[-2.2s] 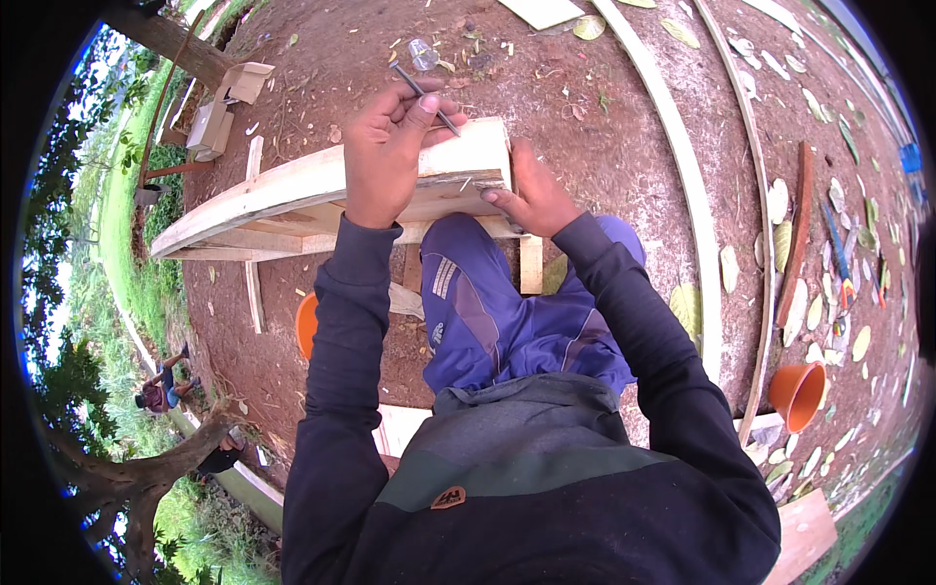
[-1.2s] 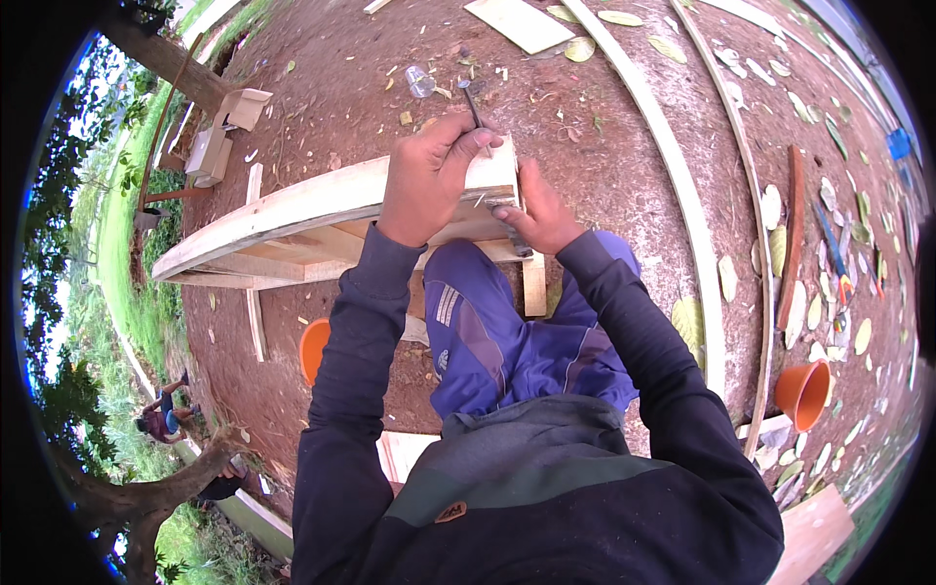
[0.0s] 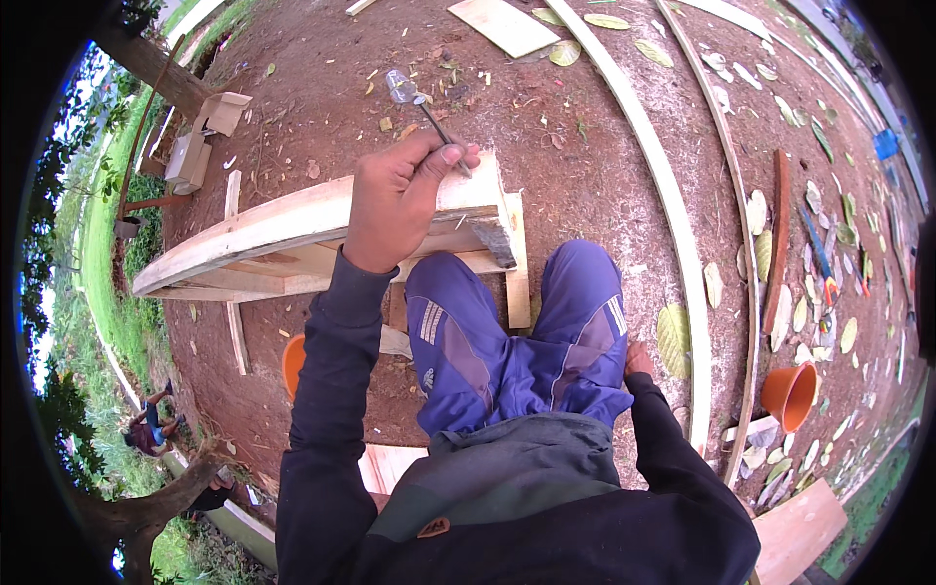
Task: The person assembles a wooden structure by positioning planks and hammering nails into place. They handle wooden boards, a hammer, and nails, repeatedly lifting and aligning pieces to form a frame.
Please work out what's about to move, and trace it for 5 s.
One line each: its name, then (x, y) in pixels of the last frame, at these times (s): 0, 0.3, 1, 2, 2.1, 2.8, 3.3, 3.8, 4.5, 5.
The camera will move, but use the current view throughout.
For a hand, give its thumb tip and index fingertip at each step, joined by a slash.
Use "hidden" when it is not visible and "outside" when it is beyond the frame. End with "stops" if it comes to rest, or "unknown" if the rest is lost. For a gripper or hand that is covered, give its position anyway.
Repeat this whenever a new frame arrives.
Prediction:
wooden frame with plywood panel: (329, 241) (329, 241) (329, 241) (329, 241) (329, 241) (329, 241) (317, 240) (309, 244) (320, 239) (321, 239)
long steel nail: (443, 136) (456, 141) (470, 139) (472, 140) (461, 141) (471, 163) stops
red and blue claw hammer: hidden (661, 333) (609, 122) (585, 146) (604, 80) (577, 199) (675, 73) hidden (600, 168) (594, 207)
left hand: (452, 151)/(465, 156) (465, 165)/(476, 163) (475, 157)/(481, 153) (480, 162)/(479, 158) (476, 160)/(471, 158) (370, 138)/(362, 155) (380, 145)/(375, 169) (380, 150)/(376, 172) (382, 141)/(377, 163) (383, 143)/(376, 160)
right hand: (624, 350)/(633, 346) (655, 326)/(656, 328) (708, 244)/(720, 204) (673, 252)/(708, 240) (686, 232)/(717, 230) (624, 272)/(652, 260) (727, 203)/(738, 218) unknown

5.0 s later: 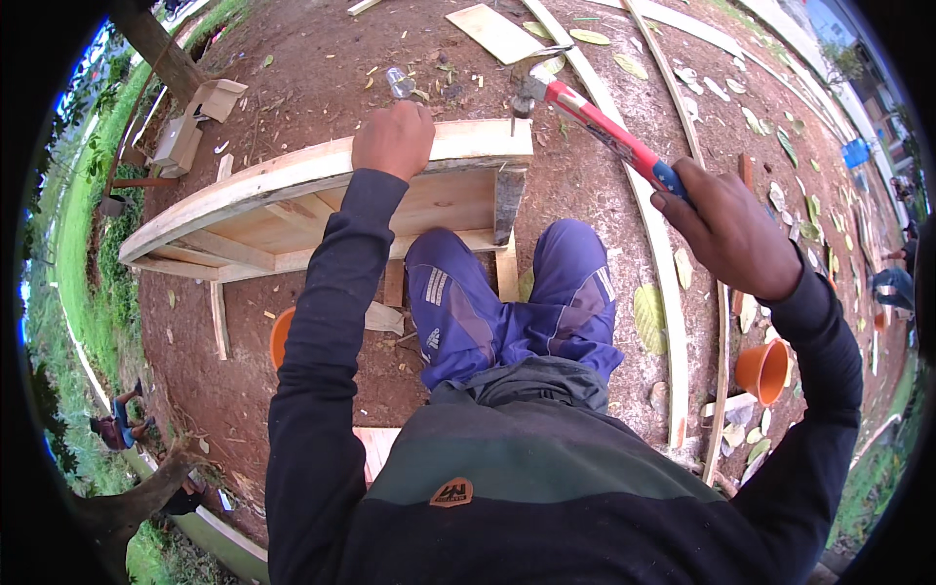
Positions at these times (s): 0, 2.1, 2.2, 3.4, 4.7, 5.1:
wooden frame with plywood panel: (329, 206) (337, 213) (339, 212) (299, 230) (375, 334) (363, 315)
red and blue claw hammer: (607, 136) hidden hidden (630, 298) stops
left hand: (415, 111)/(403, 128) (424, 106)/(408, 120) (430, 106)/(413, 120) (395, 118)/(369, 105) (238, 370)/(248, 371) (228, 329)/(237, 337)
right hand: (672, 173)/(694, 176) (807, 94)/(801, 115) (832, 91)/(821, 111) (622, 248)/(635, 240) (502, 261)/(496, 274) (505, 242)/(496, 251)

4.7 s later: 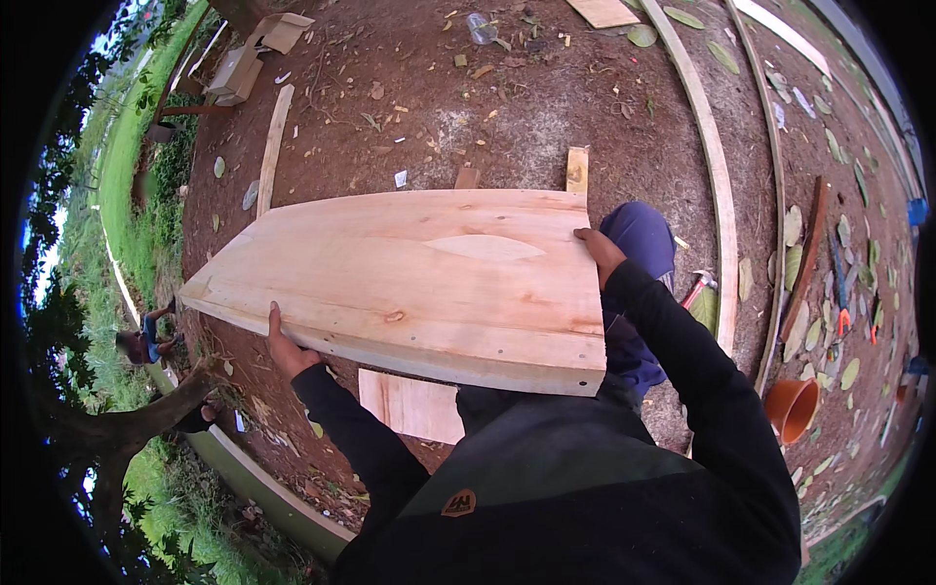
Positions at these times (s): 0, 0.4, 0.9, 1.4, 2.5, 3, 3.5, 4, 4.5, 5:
wooden frame with plywood panel: (424, 285) (418, 265) (415, 237) (421, 178) (422, 183) (455, 239) (460, 222) (514, 223) stops
orange bucket of nails: (339, 305) (339, 305) (339, 305) (339, 305) (356, 296) (352, 377) (359, 417) (485, 238) (707, 373) (676, 444)
left hand: (272, 304)/(283, 305) (266, 262)/(276, 270) (286, 228)/(289, 231) (302, 163)/(301, 199) (362, 334)/(364, 331) (366, 423)/(368, 415) (376, 461)/(376, 454) (422, 277)/(425, 257) (618, 243)/(612, 227) (382, 273)/(372, 276)
right hand: (571, 232)/(561, 243) (577, 212)/(566, 219) (596, 180)/(588, 191) (600, 113)/(599, 103) (492, 226)/(450, 158) (444, 342)/(439, 328) (502, 336)/(476, 319) (563, 288)/(563, 252) (689, 414)/(688, 410) (707, 474)/(716, 481)

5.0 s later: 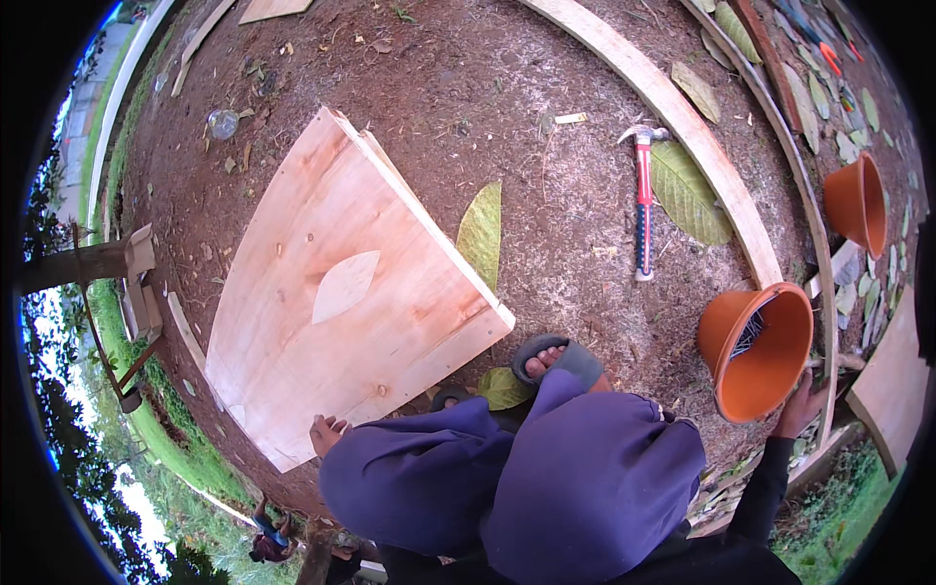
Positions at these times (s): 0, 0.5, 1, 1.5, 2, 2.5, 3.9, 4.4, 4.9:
wooden frame with plywood panel: (336, 300) (315, 310) (315, 291) (323, 275) (335, 284) (328, 283) (336, 283) (337, 279) (322, 284)
left hand: (314, 414)/(316, 415) (330, 431)/(340, 416) (309, 437)/(320, 418) (312, 424)/(325, 410) (317, 414)/(328, 398) (274, 426)/(287, 415) (308, 416)/(322, 401) (301, 392)/(294, 408) (315, 420)/(305, 440)
right hand: (813, 374)/(828, 370) (465, 291)/(478, 249) (449, 300)/(455, 262) (447, 274)/(449, 243) (465, 262)/(463, 242) (472, 318)/(470, 256) (655, 234)/(670, 203) (873, 229)/(858, 233) (856, 221)/(847, 214)

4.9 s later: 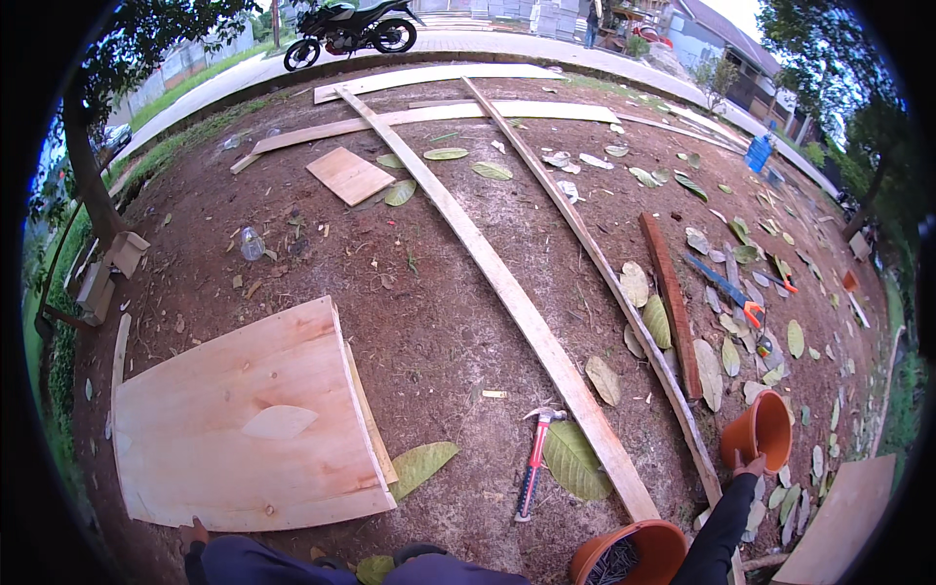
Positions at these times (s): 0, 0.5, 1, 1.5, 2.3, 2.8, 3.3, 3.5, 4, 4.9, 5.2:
orange bucket with nails and tape measure: (756, 434) (746, 387) (534, 369) (496, 397) stops
black and yellow tape measure: hidden (734, 392) (518, 381) (491, 394) (482, 380) stops
small bunch of nails: hidden hidden hidden hidden hidden hidden hidden (506, 416) (507, 408) (505, 394) (406, 480)
left hand: (196, 517)/(177, 524) (184, 500)/(169, 505) (228, 477)/(202, 467) (219, 510)/(198, 505) (236, 508)/(211, 496) (236, 504)/(212, 494) (228, 505)/(206, 496) (228, 497)/(207, 488) (235, 486)/(214, 472) (271, 466)/(248, 444) (314, 444)/(361, 447)
right hand: (765, 449)/(757, 446) (738, 426)/(736, 426) (591, 402)/(581, 402) (567, 399)/(563, 396) (514, 407)/(507, 402) (510, 416)/(499, 403) (513, 425)/(511, 416) (512, 422)/(508, 417) (513, 408)/(507, 406) (511, 391)/(507, 390) (414, 475)/(411, 477)

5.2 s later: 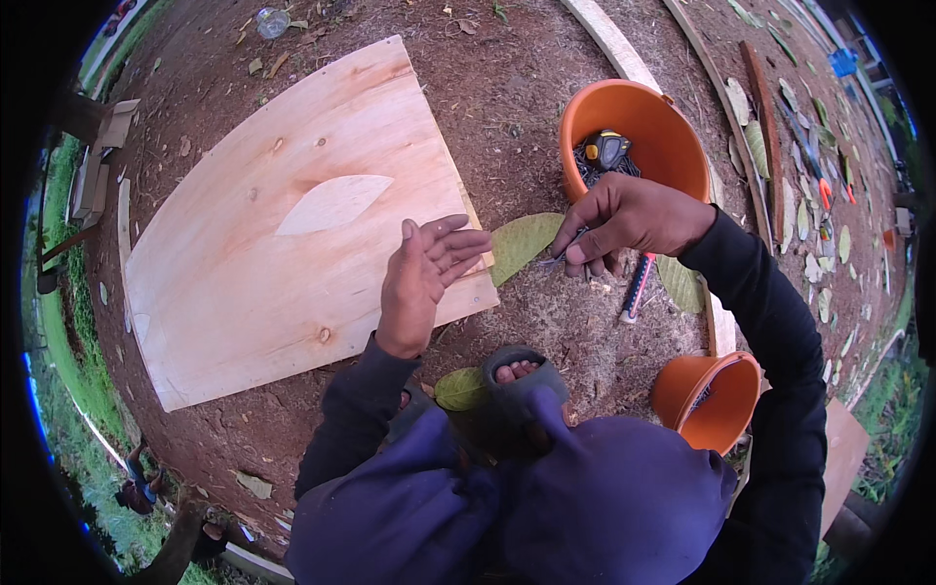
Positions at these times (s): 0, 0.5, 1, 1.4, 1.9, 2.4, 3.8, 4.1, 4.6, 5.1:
red and blue claw hammer: (639, 281) (639, 281) (639, 281) (639, 281) (639, 281) (639, 281) (656, 275) (718, 264) (519, 116) (504, 146)
small bunch of nails: (554, 262) (488, 290) (488, 293) (534, 336) (518, 338) (507, 314) (400, 194) (371, 105) (376, 84) (373, 82)
single small nail: hidden hidden hidden hidden (528, 351) (535, 324) (421, 184) (390, 100) (391, 78) (386, 76)
left hand: (404, 219)/(464, 219) (469, 245)/(529, 263) (483, 259)/(532, 267) (544, 321)/(560, 334) (527, 322)/(532, 335) (516, 316)/(513, 320) (418, 187)/(416, 188) (387, 98)/(387, 100) (392, 74)/(391, 77) (388, 74)/(387, 77)
right hand: (572, 254)/(558, 258) (519, 279)/(500, 257) (641, 164)/(640, 146) (559, 330)/(547, 312) (537, 366)/(550, 352) (548, 336)/(549, 329) (643, 270)/(651, 278) (710, 265)/(704, 263) (523, 207)/(528, 176) (502, 199)/(507, 195)

